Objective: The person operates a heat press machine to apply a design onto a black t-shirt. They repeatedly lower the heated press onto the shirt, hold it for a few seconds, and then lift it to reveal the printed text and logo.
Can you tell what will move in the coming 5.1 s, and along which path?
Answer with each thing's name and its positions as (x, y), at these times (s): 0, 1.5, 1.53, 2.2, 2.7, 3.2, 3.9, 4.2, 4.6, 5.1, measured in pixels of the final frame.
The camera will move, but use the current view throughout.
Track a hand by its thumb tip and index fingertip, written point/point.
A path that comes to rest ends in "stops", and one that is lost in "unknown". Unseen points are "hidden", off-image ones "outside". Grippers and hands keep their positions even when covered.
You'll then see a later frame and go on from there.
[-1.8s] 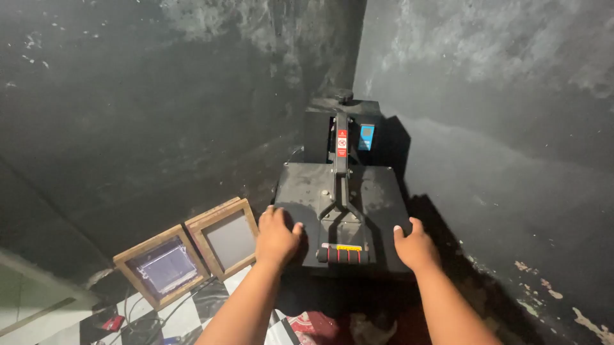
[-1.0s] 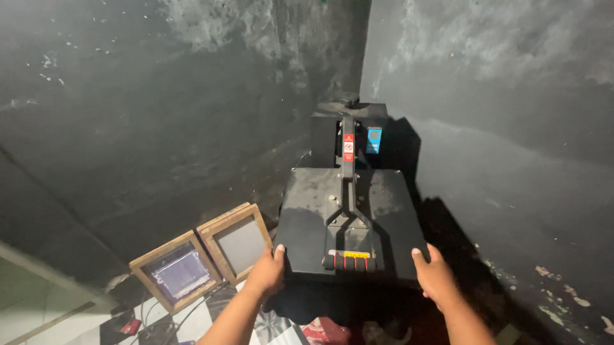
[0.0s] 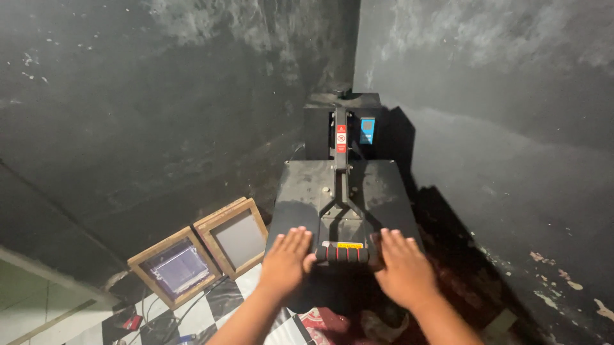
left hand: (314, 254)/(309, 232) (311, 247)/(311, 226) (311, 245)/(310, 224) (284, 236)/(272, 220) (329, 263)/(317, 250) (302, 257)/(294, 235) (294, 242)/(283, 225) (288, 241)/(280, 223) (301, 240)/(292, 221) (299, 241)/(291, 221)
right hand: (379, 268)/(381, 234) (376, 248)/(376, 228) (376, 246)/(376, 226) (409, 237)/(415, 221) (377, 263)/(380, 238) (381, 278)/(381, 260) (328, 263)/(332, 257) (328, 259)/(333, 258) stops

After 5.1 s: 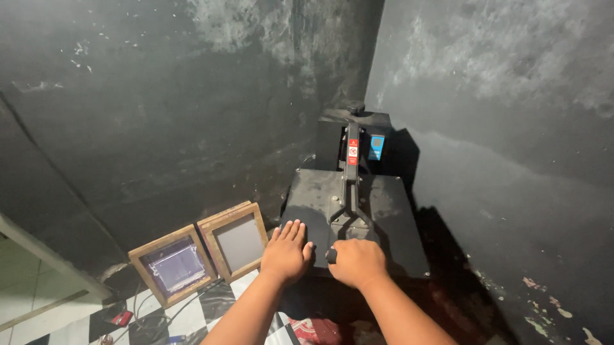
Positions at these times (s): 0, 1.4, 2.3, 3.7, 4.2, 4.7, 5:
left hand: (310, 243)/(302, 225) (284, 237)/(276, 255) (284, 237)/(280, 256) (284, 238)/(279, 253) (284, 238)/(280, 255) stops

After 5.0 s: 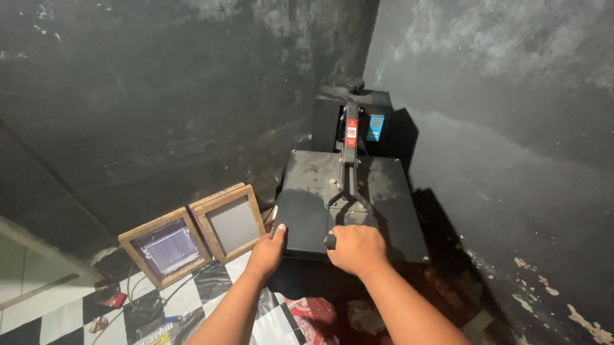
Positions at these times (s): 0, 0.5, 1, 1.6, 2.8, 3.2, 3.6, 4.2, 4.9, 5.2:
black heat press lid with lever handle: (349, 199) (347, 198) (350, 198) (351, 197) (367, 146) stops
left hand: (281, 224)/(281, 242) (281, 222)/(282, 231) (283, 219)/(283, 241) (277, 228)/(287, 219) (285, 124)/(290, 138) (287, 115)/(295, 129) (278, 234)/(290, 210) (310, 254)/(307, 233) (306, 260)/(305, 240) (299, 269)/(305, 248)
right hand: (336, 251)/(340, 244) (339, 233)/(347, 227) (438, 248)/(431, 244) (427, 250)/(421, 236) (464, 147)/(447, 150) (467, 138)/(451, 145) (413, 255)/(396, 232) (383, 264)/(372, 245) (382, 271)/(372, 252) (383, 281)/(373, 261)

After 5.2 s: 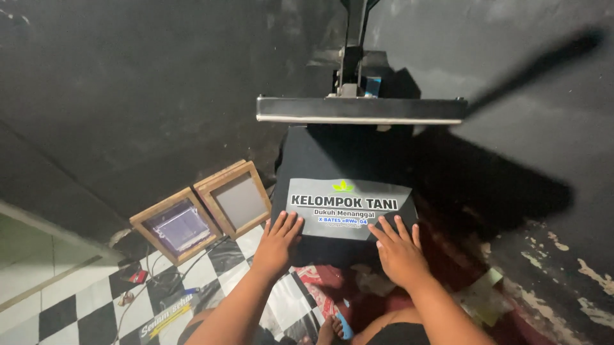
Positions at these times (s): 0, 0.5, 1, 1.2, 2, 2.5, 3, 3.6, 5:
left hand: (298, 238)/(302, 218) (288, 242)/(301, 219) (301, 235)/(301, 218) (299, 234)/(301, 219) (294, 231)/(285, 213) (293, 231)/(285, 213) (295, 230)/(285, 212) (296, 217)/(293, 196) (294, 228)/(288, 208)
right hand: (380, 245)/(370, 226) (378, 249)/(370, 231) (379, 249)/(371, 231) (379, 248)/(371, 231) (404, 244)/(411, 222) (406, 243)/(410, 221) (391, 234)/(392, 210) (391, 235)/(392, 211) (388, 258)/(383, 233)

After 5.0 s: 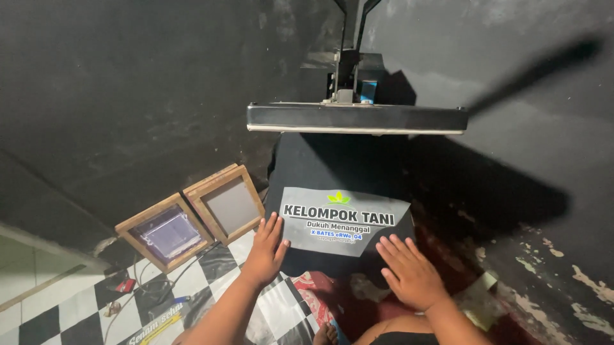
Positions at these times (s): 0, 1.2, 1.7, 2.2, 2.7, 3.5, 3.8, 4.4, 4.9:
black heat press lid with lever handle: (353, 115) (353, 115) (353, 115) (353, 115) (353, 119) (342, 179) stops
left hand: (286, 240)/(280, 218) (289, 241)/(281, 217) (282, 242)/(273, 218) (249, 223)/(251, 222) (249, 96)/(252, 119) (262, 217)/(257, 234) (260, 226)/(259, 245) (260, 227)/(260, 239) (319, 245)/(315, 215)
right hand: (384, 270)/(378, 245) (381, 259)/(377, 236) (379, 262)/(377, 236) (435, 238)/(433, 236) (461, 102)/(468, 125) (420, 218)/(429, 241) (418, 224)/(428, 252) (422, 223)/(428, 248) (365, 252)/(371, 245)

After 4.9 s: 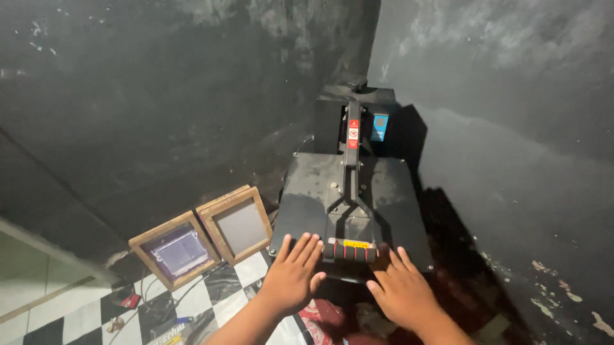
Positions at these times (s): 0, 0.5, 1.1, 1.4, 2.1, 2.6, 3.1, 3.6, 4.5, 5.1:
left hand: (325, 274)/(322, 243) (309, 228)/(305, 209) (347, 287)/(346, 268) (318, 282)/(321, 251) (338, 287)/(338, 268) (329, 278)/(328, 251) (310, 233)/(306, 214) (282, 227)/(273, 213) (273, 239)/(275, 256) (270, 240)/(275, 255)
right hand: (371, 284)/(377, 277) (392, 234)/(393, 215) (352, 288)/(351, 278) (377, 284)/(380, 253) (354, 290)/(354, 271) (371, 283)/(378, 278) (386, 240)/(383, 219) (414, 239)/(424, 223) (429, 256)/(428, 250) (353, 257)/(356, 232)

